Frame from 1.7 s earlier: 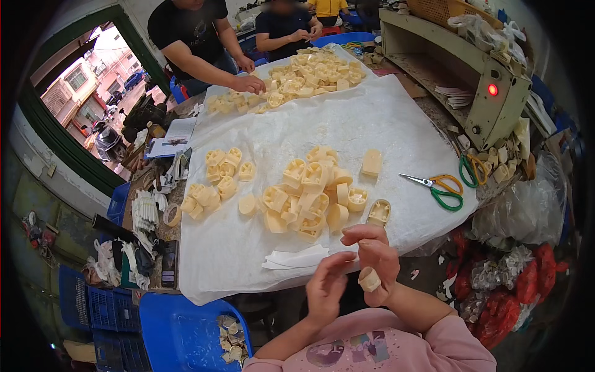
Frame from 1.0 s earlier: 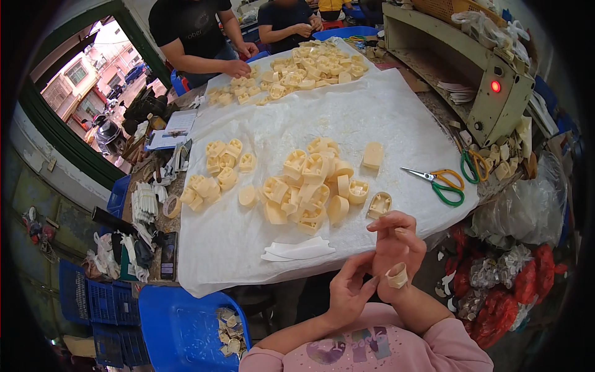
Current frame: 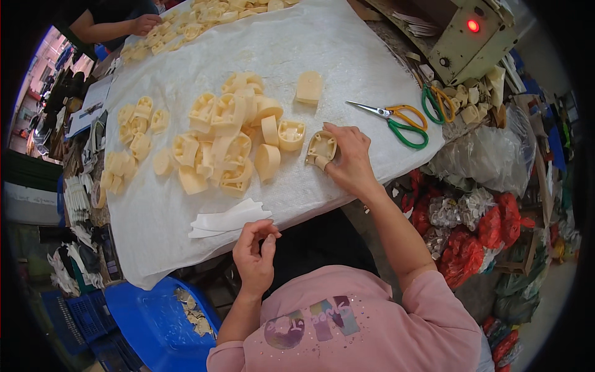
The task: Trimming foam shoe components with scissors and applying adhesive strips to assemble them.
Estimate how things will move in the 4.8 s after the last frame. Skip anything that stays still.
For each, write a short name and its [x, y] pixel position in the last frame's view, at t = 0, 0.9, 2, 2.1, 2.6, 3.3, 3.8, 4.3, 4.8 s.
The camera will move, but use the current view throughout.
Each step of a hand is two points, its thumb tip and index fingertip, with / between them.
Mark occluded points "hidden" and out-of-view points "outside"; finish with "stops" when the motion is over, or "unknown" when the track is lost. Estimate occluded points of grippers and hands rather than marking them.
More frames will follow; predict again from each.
cream heel block with gold trim: [322, 148] [281, 225] [301, 253] [301, 258] [289, 240] [283, 237] [280, 237] [278, 229] [281, 231]
left hand: [269, 236]/[269, 223] [275, 224]/[275, 195] [266, 232]/[285, 197] [271, 235]/[289, 199] [270, 226]/[271, 196] [262, 228]/[272, 213] [255, 224]/[273, 213] [248, 217]/[269, 202] [256, 220]/[274, 205]
right hand: [325, 162]/[327, 127] [295, 237]/[275, 200] [288, 217]/[282, 223] [293, 236]/[289, 237] [293, 232]/[277, 217] [295, 238]/[277, 214] [288, 256]/[269, 217] [297, 248]/[277, 210] [293, 239]/[279, 204]

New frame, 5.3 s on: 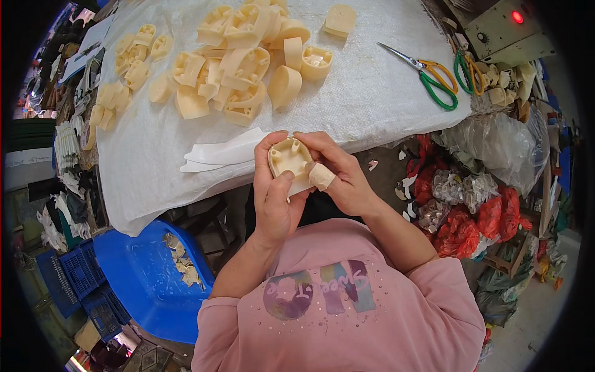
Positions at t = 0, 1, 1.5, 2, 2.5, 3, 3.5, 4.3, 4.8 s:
cream heel block with gold trim: [291, 165] [300, 161] [295, 155] [305, 146] [313, 178] [319, 189] [320, 186] [316, 174] [309, 171]
left hand: [289, 172]/[286, 130] [316, 167]/[284, 127] [316, 172]/[280, 129] [322, 178]/[282, 126] [312, 192]/[307, 150] [318, 199]/[316, 161] [332, 188]/[315, 161] [324, 182]/[306, 156] [322, 178]/[301, 153]
right hand: [308, 171]/[295, 137] [305, 173]/[301, 131] [308, 167]/[304, 123] [316, 158]/[317, 119] [325, 144]/[316, 146] [323, 170]/[328, 165] [329, 161]/[315, 157] [323, 172]/[316, 138] [330, 161]/[311, 141]

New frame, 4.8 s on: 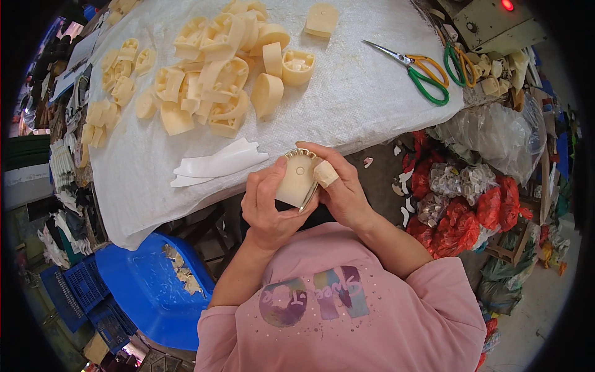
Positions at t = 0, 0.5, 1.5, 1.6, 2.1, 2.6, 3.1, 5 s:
cream heel block with gold trim: [297, 179] [288, 161] [307, 183] [306, 186] [288, 177] [299, 193] [293, 189] hidden
left hand: [311, 184]/[286, 163] [258, 167]/[285, 151] [295, 192]/[293, 190] [297, 196]/[294, 193] [280, 188]/[273, 188] [288, 190]/[282, 196] [299, 204]/[277, 185] unknown
right hand: [316, 167]/[298, 147] [317, 161]/[305, 134] [313, 160]/[297, 164] [312, 163]/[296, 169] [313, 178]/[302, 149] [307, 187]/[309, 182] [306, 194]/[309, 184] [240, 178]/[229, 165]

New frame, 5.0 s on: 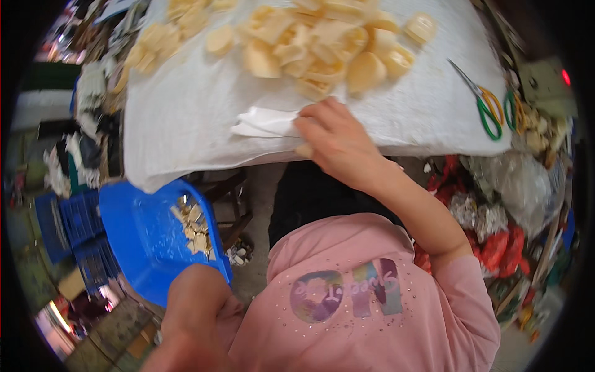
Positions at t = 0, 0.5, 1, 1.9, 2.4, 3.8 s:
white adhesive strip: [282, 120] [280, 134] [303, 104] [337, 149] [332, 147] [434, 138]
cream plastic heel block: [420, 28] [420, 28] [420, 28] [420, 28] [420, 28] [436, 71]
right hand: [309, 146]/[303, 129] [306, 148]/[302, 138] [320, 125]/[316, 109] [367, 164]/[371, 151] [430, 46]/[405, 21] [431, 99]/[432, 69]

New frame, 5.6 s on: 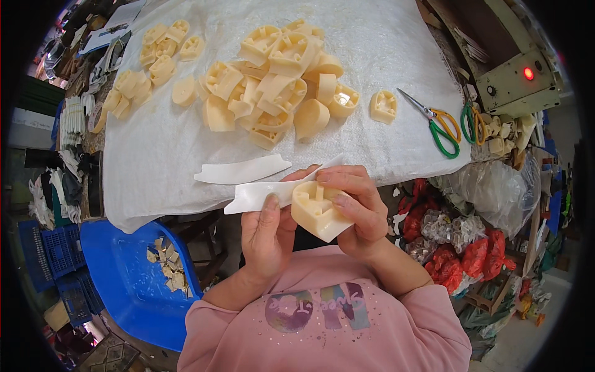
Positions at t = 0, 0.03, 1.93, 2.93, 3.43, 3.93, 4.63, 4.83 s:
white adhesive strip: [285, 191] [286, 191] hidden [314, 184] [312, 188] [316, 197] hidden hidden
cream plastic heel block: [321, 210] [322, 210] [328, 189] [325, 196] [328, 196] [332, 203] [322, 196] [321, 197]
right hand: [329, 203]/[329, 200] [328, 203]/[328, 199] [329, 210]/[317, 199] [329, 209]/[322, 200] [332, 208]/[324, 194] [338, 217]/[325, 198] [332, 213]/[323, 192] [332, 214]/[323, 195]

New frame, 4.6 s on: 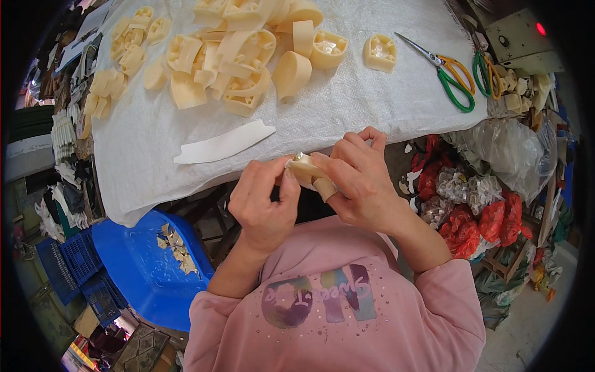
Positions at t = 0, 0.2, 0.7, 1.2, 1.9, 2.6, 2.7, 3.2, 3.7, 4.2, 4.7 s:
white adhesive strip: hidden hidden hidden hidden hidden [307, 135] [308, 135] [326, 164] [320, 165] [334, 167] [322, 161]
cream plastic heel block: [305, 171] [304, 172] [304, 172] [309, 176] [318, 190] [292, 159] [289, 162] [324, 183] [326, 178] [325, 182] [323, 173]
left hand: [284, 167]/[285, 159] [280, 166]/[285, 162] [285, 173]/[286, 165] [297, 180]/[294, 165] [311, 181]/[302, 185] [290, 178]/[286, 178] [285, 180]/[280, 182] [317, 205]/[318, 208] [320, 197]/[321, 195] [316, 193]/[309, 197] [316, 189]/[311, 190]
right hand: [329, 185]/[314, 163] [329, 187]/[314, 166] [326, 188]/[314, 170] [325, 188]/[312, 167] [337, 195]/[318, 185] [341, 215]/[345, 150] [352, 195]/[368, 154] [364, 162]/[346, 161] [351, 172]/[333, 172] [338, 192]/[322, 155] [326, 163]/[317, 128]

